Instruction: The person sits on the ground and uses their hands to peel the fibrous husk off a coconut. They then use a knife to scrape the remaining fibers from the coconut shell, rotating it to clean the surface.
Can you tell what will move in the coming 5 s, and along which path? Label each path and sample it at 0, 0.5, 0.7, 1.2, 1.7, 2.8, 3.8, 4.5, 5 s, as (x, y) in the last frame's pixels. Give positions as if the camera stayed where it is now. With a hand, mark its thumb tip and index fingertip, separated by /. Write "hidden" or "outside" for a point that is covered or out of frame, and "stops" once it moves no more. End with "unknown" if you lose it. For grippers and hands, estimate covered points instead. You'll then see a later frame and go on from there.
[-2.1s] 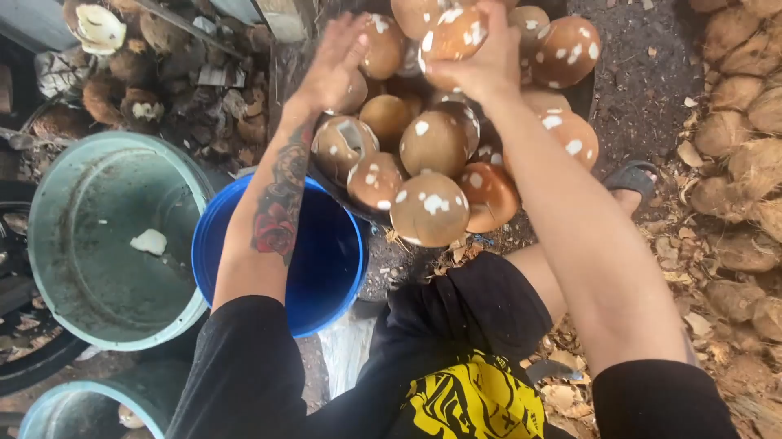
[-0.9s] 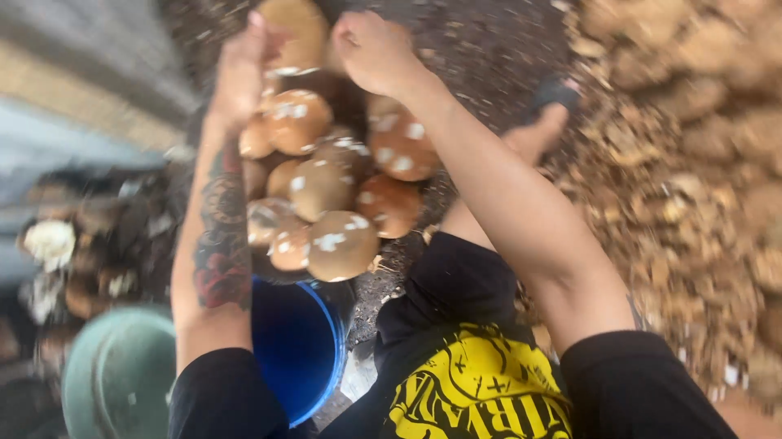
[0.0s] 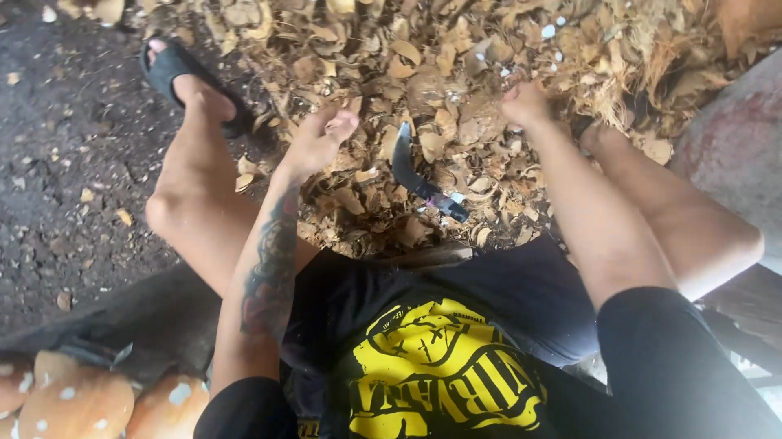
small shaggy coconut: hidden hidden hidden (489, 130) (421, 154) (318, 122) hidden (293, 106) (293, 106)
large round fibrous coconut: hidden hidden hidden hidden hidden (431, 107) (296, 102) (376, 178) (394, 174)
left hand: (358, 118)/(359, 116) (384, 125)/(381, 118) (374, 126)/(369, 119) (377, 150)/(373, 134) (420, 180)/(402, 128) (317, 117)/(302, 105) (341, 126)/(311, 95) (359, 182)/(349, 123) (410, 202)/(372, 145)
right hand: (503, 110)/(506, 113) (475, 117)/(509, 117) (463, 111)/(511, 107) (509, 114)/(529, 121) (449, 128)/(422, 138) (449, 97)/(460, 102) (467, 139)/(471, 146) (399, 163)/(403, 142) (413, 136)/(419, 142)

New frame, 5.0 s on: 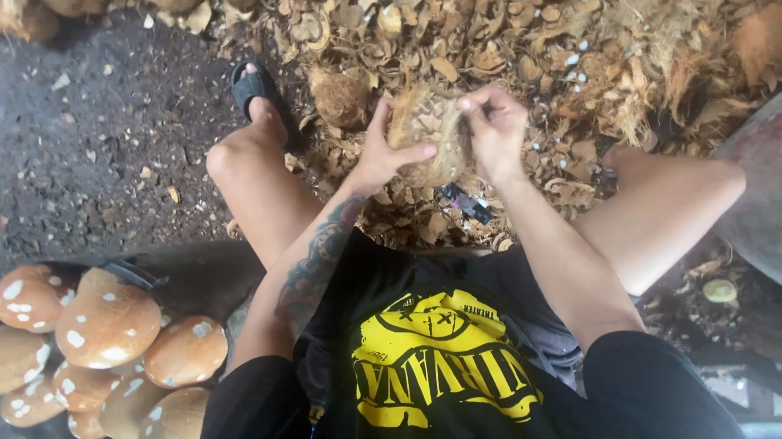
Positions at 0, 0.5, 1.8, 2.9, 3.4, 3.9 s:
large round fibrous coconut: (429, 137) (434, 128) (434, 147) (448, 183) (432, 144) (427, 100)
clump of coconut husk fibers: hidden (474, 104) (462, 128) (700, 72) hidden hidden
left hand: (441, 161)/(412, 113) (438, 154)/(419, 94) (420, 146)/(427, 105) (436, 178)/(460, 137) (408, 113)/(431, 104) (391, 76)/(406, 66)
right hand: (449, 102)/(455, 107) (493, 74)/(490, 70) (447, 129)/(443, 103) (690, 54)/(677, 36) (679, 50)/(726, 22) (475, 89)/(472, 115)

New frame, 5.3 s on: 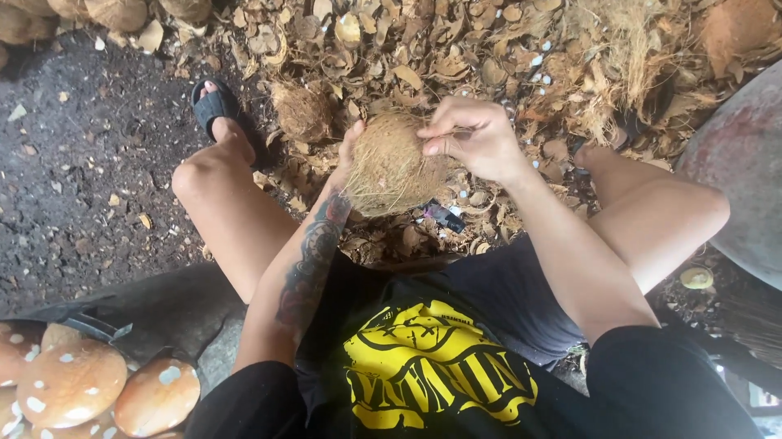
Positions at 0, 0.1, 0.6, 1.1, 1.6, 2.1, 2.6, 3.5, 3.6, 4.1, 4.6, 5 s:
large round fibrous coconut: (395, 163) (397, 164) (399, 175) (404, 133) (383, 118) (377, 122) (388, 132) (387, 115) (391, 114) (390, 150) (380, 116) (396, 112)
left hand: (348, 109)/(398, 94) (353, 108)/(402, 92) (353, 127)/(407, 111) (361, 110)/(413, 97) (356, 143)/(384, 100) (330, 99)/(387, 85) (340, 105)/(387, 87) (343, 98)/(372, 79) (344, 100)/(372, 79) (337, 98)/(374, 77) (332, 102)/(377, 70) (355, 120)/(363, 71)
right hand: (422, 151)/(424, 142) (423, 137)/(431, 139) (560, 37)/(560, 32) (623, 25)/outside (382, 184)/(371, 157) (370, 177)/(370, 141) (431, 106)/(437, 119) (533, 45)/(529, 33) (462, 90)/(454, 58) (528, 46)/(532, 50) (606, 85)/(633, 44) (406, 141)/(425, 144)

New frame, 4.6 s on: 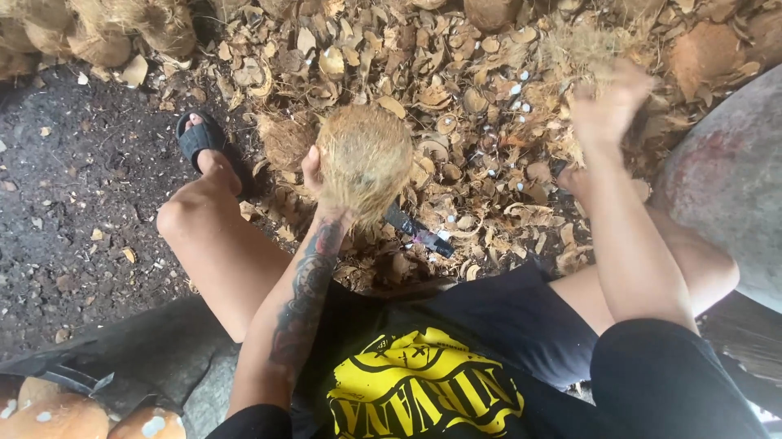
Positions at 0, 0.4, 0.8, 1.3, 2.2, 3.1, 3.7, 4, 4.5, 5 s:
large round fibrous coconut: (364, 159) (380, 153) (373, 170) (381, 180) (372, 177) (375, 159) (395, 171) (398, 167) (418, 174) (405, 197)
strip of coconut husk: hidden hidden hidden (417, 174) (741, 57) hidden hidden hidden hidden hidden
long tuft of coconut husk fibers: hidden hidden hidden hidden hidden hidden (403, 166) (420, 168) (447, 141) (688, 43)
left hand: (316, 148)/(360, 114) (339, 164)/(347, 115) (360, 167)/(339, 133) (353, 154)/(355, 152) (352, 183)/(365, 146) (372, 150)/(342, 123) (370, 139)/(398, 131) (369, 141)/(404, 139) (403, 169)/(411, 122) (388, 192)/(412, 153)
right hand: (582, 119)/(605, 83) (390, 182)/(410, 180) (400, 219)/(414, 208) (427, 192)/(428, 204) (689, 78)/(684, 73) (395, 178)/(423, 203) (427, 192)/(447, 191) (439, 156)/(415, 158) (479, 112)/(461, 122) (763, 38)/(758, 15)

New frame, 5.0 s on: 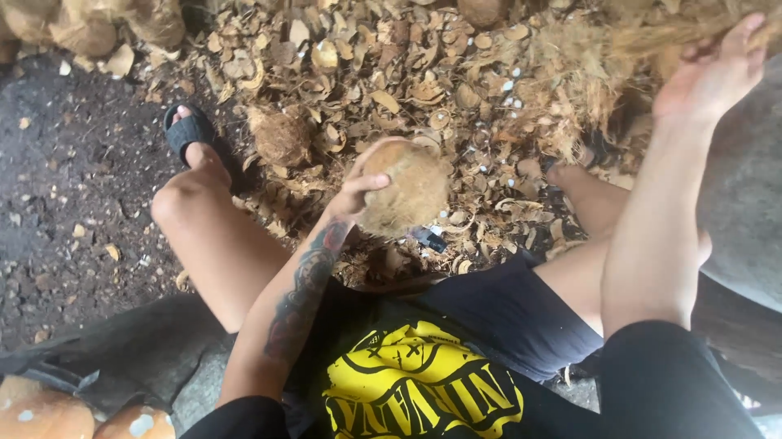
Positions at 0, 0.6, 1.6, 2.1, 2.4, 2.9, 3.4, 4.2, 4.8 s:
large round fibrous coconut: (402, 187) (390, 149) (389, 147) (405, 142) (388, 149) (392, 152) (411, 174) (395, 171) (395, 172)
long tuft of coconut husk fibers: (678, 34) (598, 57) stops
left hand: (385, 181)/(408, 142) (376, 135)/(360, 136) (386, 126)/(363, 129) (391, 117)/(379, 121) (367, 112)/(380, 126) (379, 122)/(392, 132) (377, 153)/(414, 139) (348, 162)/(387, 127) (365, 168)/(399, 133)
right hand: (749, 30)/(744, 8) (519, 78)/(531, 81) (396, 172)/(391, 151) (438, 105)/(424, 109) (394, 166)/(400, 121) (406, 139)/(412, 147) (495, 64)/(479, 84) (497, 63)/(503, 61) (484, 108)/(472, 91)

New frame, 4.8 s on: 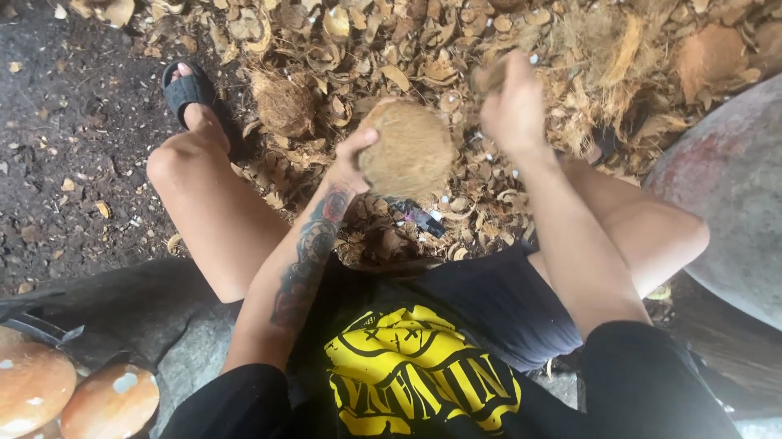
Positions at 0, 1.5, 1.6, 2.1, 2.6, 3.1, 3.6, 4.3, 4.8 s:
large round fibrous coconut: (406, 150) (390, 131) (387, 128) (372, 143) (365, 128) (365, 123) (380, 124) (374, 121) (383, 132)
left hand: (376, 143)/(414, 110) (357, 109)/(388, 101) (355, 103)/(383, 97) (334, 115)/(359, 100) (314, 110)/(355, 98) (314, 113)/(353, 99) (337, 109)/(374, 96) (346, 90)/(362, 83) (370, 112)/(373, 98)
right hand: (502, 94)/(491, 74) (519, 49)/(524, 29) (438, 92)/(437, 70) (416, 118)/(424, 108) (450, 89)/(446, 88) (462, 94)/(450, 87) (404, 123)/(407, 134) (395, 128)/(394, 88) (399, 127)/(403, 130)

